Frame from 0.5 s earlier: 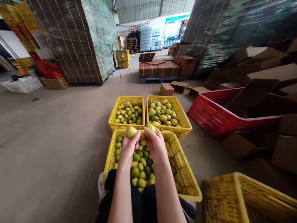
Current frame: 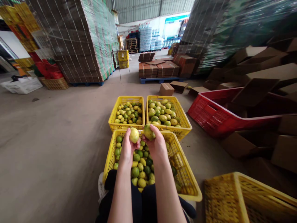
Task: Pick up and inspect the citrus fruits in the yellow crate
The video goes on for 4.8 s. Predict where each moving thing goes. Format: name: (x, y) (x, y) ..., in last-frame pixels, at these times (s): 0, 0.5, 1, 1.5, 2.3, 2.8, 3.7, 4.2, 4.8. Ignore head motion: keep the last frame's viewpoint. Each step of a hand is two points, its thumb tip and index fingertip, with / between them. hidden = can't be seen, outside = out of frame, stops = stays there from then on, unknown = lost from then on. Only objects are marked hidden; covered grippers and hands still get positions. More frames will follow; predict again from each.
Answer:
yellow lemon: (134, 135) (135, 138) (133, 138) (132, 138) (131, 140) (132, 140) (130, 140) stops
yellow-green lemon: (149, 131) (151, 135) (150, 136) (149, 137) (147, 137) (149, 138) (151, 137) (150, 137) (148, 137)
left hand: (130, 126)/(139, 133) (131, 127)/(139, 133) (133, 128)/(133, 131) (128, 128)/(133, 130) (130, 130)/(133, 132) (133, 130)/(133, 131) (129, 131)/(131, 132) (128, 130)/(130, 132) (127, 133)/(132, 132)

